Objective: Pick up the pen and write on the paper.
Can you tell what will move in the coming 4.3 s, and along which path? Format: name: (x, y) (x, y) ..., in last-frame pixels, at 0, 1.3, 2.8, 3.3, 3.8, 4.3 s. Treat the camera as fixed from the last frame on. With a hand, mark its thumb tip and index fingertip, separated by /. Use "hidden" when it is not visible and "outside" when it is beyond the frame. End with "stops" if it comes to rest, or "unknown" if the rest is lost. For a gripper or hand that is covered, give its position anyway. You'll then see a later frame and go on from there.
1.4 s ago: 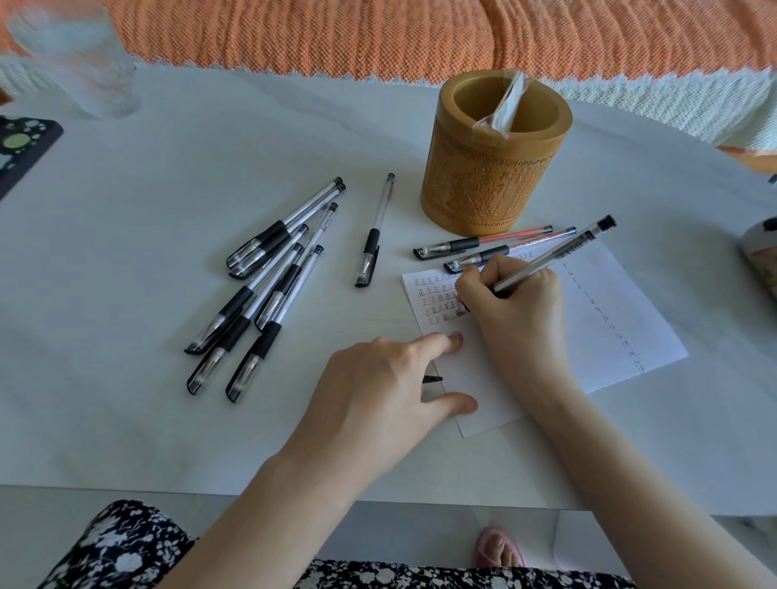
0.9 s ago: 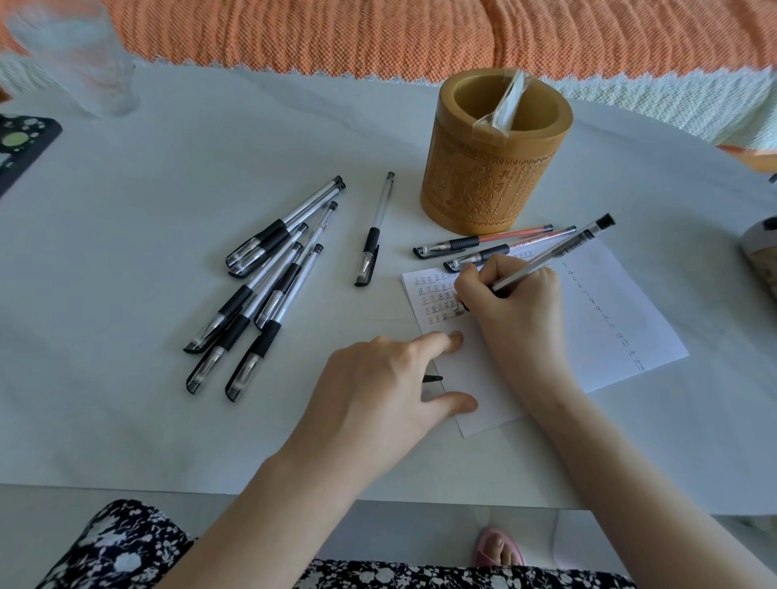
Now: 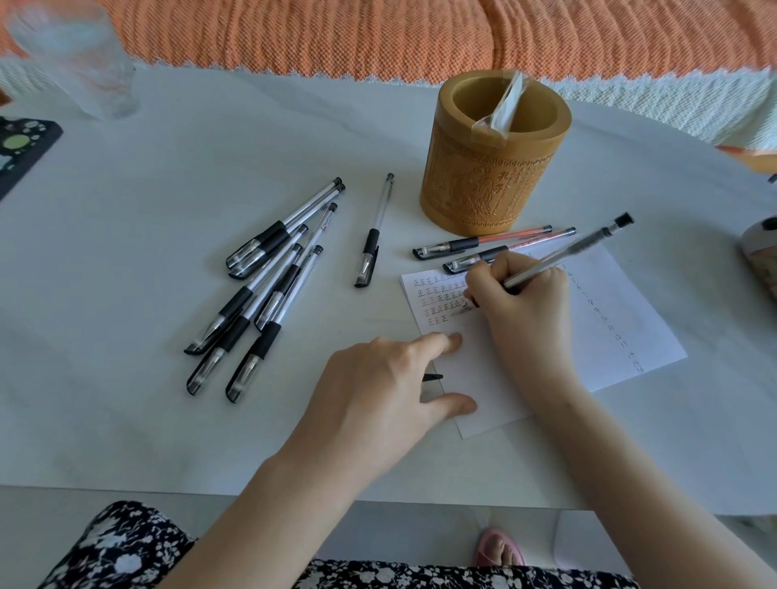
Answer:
clear gel pen with black grip: (549, 261) (505, 272) (504, 238) (502, 247) stops
clear gel pen with black grip: (274, 324) (274, 324) hidden (318, 292) (393, 292) (463, 275)
left hand: (488, 395)/(470, 322) (451, 327)/(426, 354) (307, 310)/(334, 297) (303, 302)/(329, 276) (393, 291)/(400, 267) (436, 307)/(427, 295)
right hand: (477, 268)/(501, 304) (452, 296)/(448, 302) (509, 253)/(493, 268) (518, 253)/(498, 236) (474, 238)/(455, 244) (508, 221)/(482, 245)

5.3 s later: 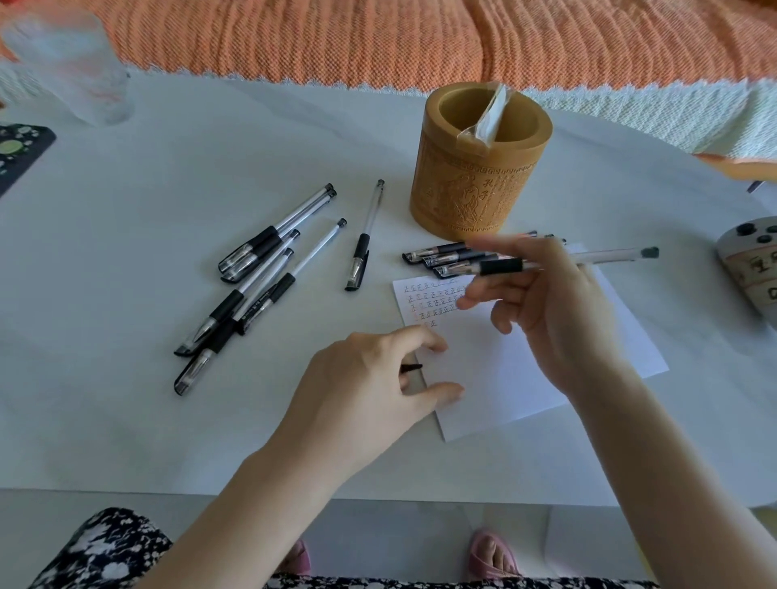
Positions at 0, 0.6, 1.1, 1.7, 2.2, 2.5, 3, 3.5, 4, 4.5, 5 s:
clear gel pen with black grip: (546, 262) (528, 273) (527, 274) (527, 273) (526, 274) (530, 274) (529, 274) (525, 273) (524, 274) (527, 272) (552, 267)
left hand: (470, 390)/(450, 343) (471, 401)/(454, 330) (468, 400)/(452, 328) (469, 400)/(450, 329) (468, 399)/(452, 331) (469, 399)/(450, 331) (470, 399)/(451, 331) (470, 401)/(451, 332) (470, 399)/(454, 330) stops
right hand: (511, 245)/(470, 247) (459, 266)/(481, 311) (458, 271)/(480, 312) (460, 272)/(484, 312) (461, 277)/(483, 312) (462, 278)/(482, 313) (462, 276)/(481, 312) (458, 281)/(477, 313) (458, 279)/(475, 312) (462, 282)/(481, 312) (474, 254)/(483, 299)

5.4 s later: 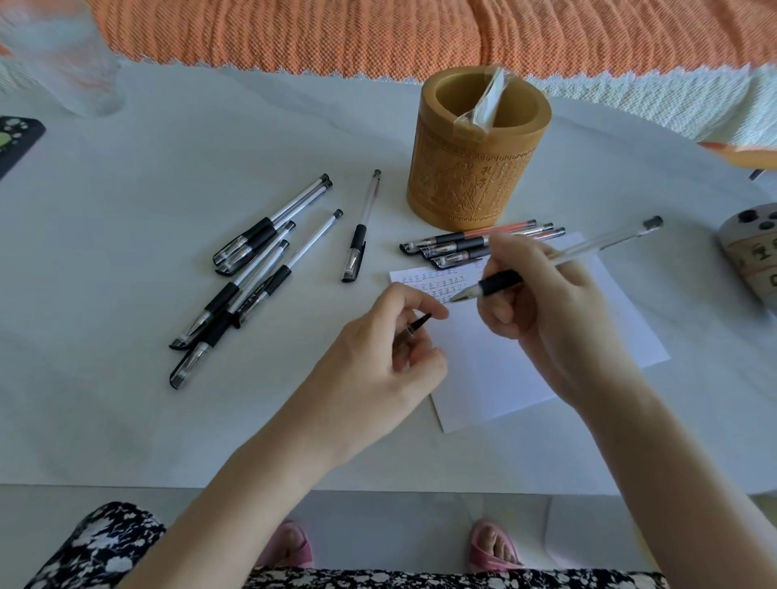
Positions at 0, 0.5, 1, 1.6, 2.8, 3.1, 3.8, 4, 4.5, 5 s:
clear gel pen with black grip: (556, 260) (501, 283) (487, 274) (480, 277) (487, 228) stops
clear gel pen with black grip and red mark: (288, 267) (288, 267) (288, 267) (288, 267) (303, 242) (303, 261) (427, 277) (444, 267) (456, 272) (546, 256)
left hand: (440, 352)/(452, 322) (438, 335)/(454, 306) (445, 320)/(427, 354) (434, 314)/(411, 356) (302, 281)/(322, 274) (285, 281)/(309, 266) (409, 303)/(404, 273) (419, 296)/(423, 276) (439, 292)/(441, 297) (467, 344)/(442, 336)
right hand: (487, 238)/(490, 278) (436, 280)/(461, 320) (452, 271)/(421, 298) (444, 297)/(426, 305) (486, 243)/(471, 257) (485, 249)/(464, 256) (449, 235)/(431, 258) (473, 226)/(452, 250) (486, 224)/(465, 253) (502, 244)/(485, 235)

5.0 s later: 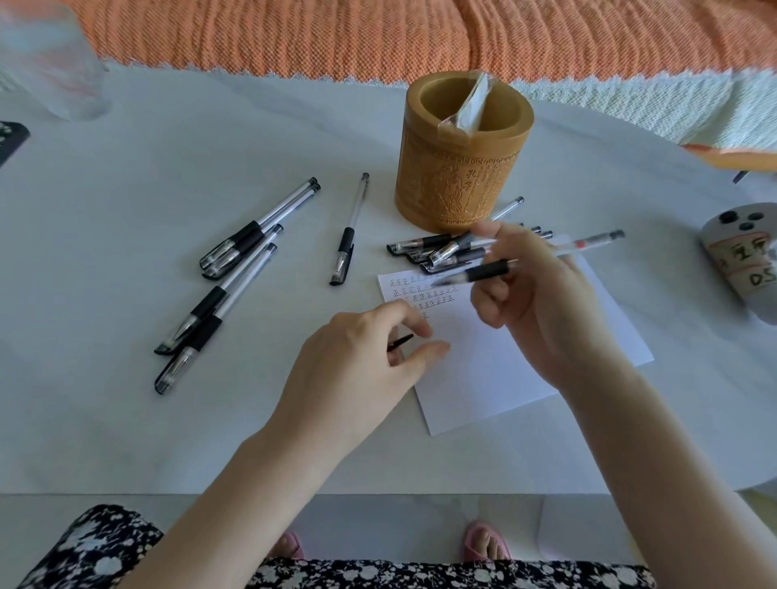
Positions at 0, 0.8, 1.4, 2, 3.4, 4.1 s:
clear gel pen with black grip and red mark: (529, 259) (519, 262) stops
left hand: (453, 346)/(429, 338) (466, 385)/(458, 324) stops
right hand: (487, 246)/(471, 238) (453, 263)/(474, 298) (454, 265)/(480, 303) (455, 265)/(479, 299) (455, 268)/(480, 299) (454, 272)/(475, 303)

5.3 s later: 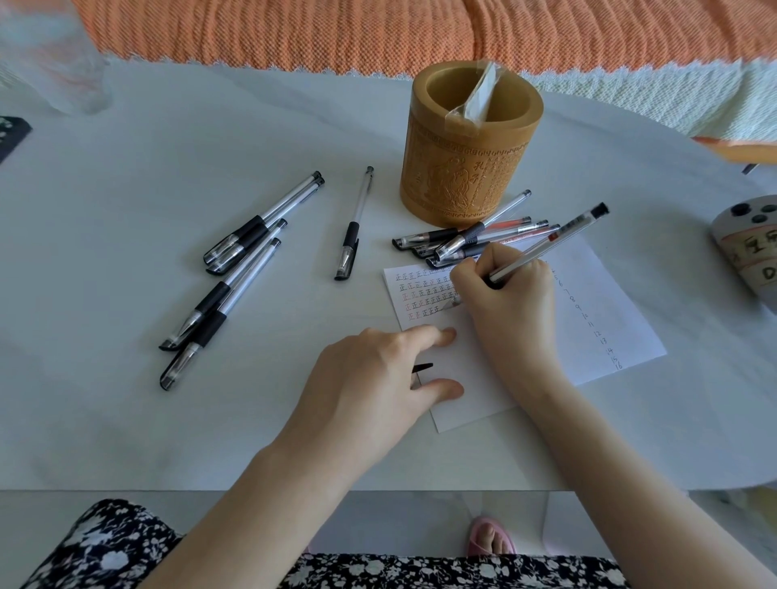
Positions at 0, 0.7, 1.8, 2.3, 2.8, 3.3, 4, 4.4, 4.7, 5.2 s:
clear gel pen with black grip and red mark: (527, 255) (550, 263) (491, 278) (485, 274) (491, 241) (488, 234) stops
clear gel pen with black grip: (221, 313) (221, 313) (221, 313) (221, 313) (221, 313) (221, 313) (221, 313) (247, 340) (372, 294) (409, 276)
left hand: (473, 376)/(463, 317) (466, 351)/(453, 325) (458, 314)/(420, 332) (451, 302)/(419, 329) (419, 290)/(402, 315) (367, 278)/(368, 298) (285, 287)/(295, 277) (287, 291)/(300, 280) (383, 290)/(372, 287) (406, 297)/(397, 276)
right hand: (465, 271)/(492, 294) (466, 253)/(489, 290) (458, 280)/(466, 291) (451, 274)/(451, 287) (473, 227)/(466, 269) (496, 237)/(491, 259) (483, 247)/(469, 262) (474, 252)/(458, 266) (429, 248)/(408, 268) (467, 228)/(441, 244)

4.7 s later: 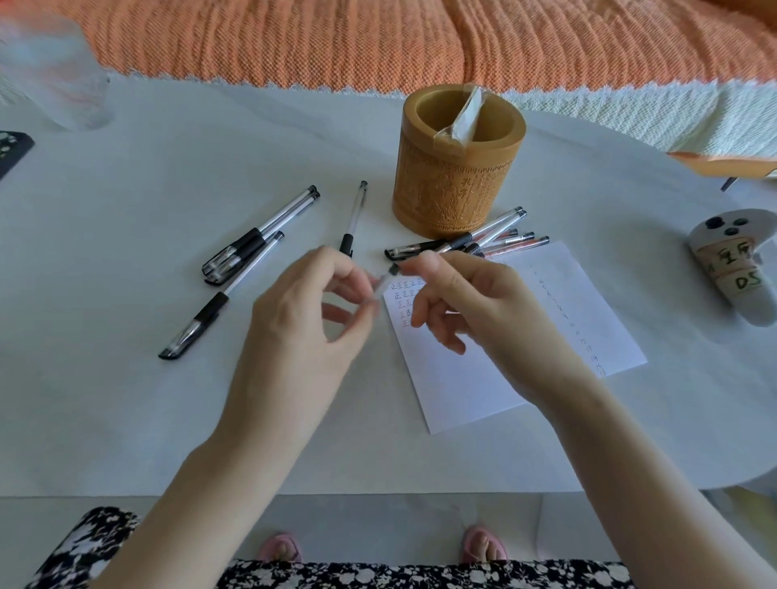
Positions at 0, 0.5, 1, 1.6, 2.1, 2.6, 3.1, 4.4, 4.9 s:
clear gel pen with black grip: (364, 304) (399, 286) (414, 279) (431, 276) (501, 267) (529, 266) (518, 270) stops
left hand: (376, 300)/(365, 296) (398, 306)/(389, 286) (393, 301)/(386, 312) (409, 298)/(401, 307) (446, 355)/(409, 340) (465, 395)/(455, 318) (462, 393)/(450, 320) stops
right hand: (418, 260)/(399, 279) (454, 241)/(430, 256) (465, 234)/(441, 242) (480, 224)/(459, 243) (473, 259)/(447, 240) (444, 249)/(471, 298) (460, 271)/(480, 306) (461, 269)/(479, 305) (461, 279)/(481, 306)

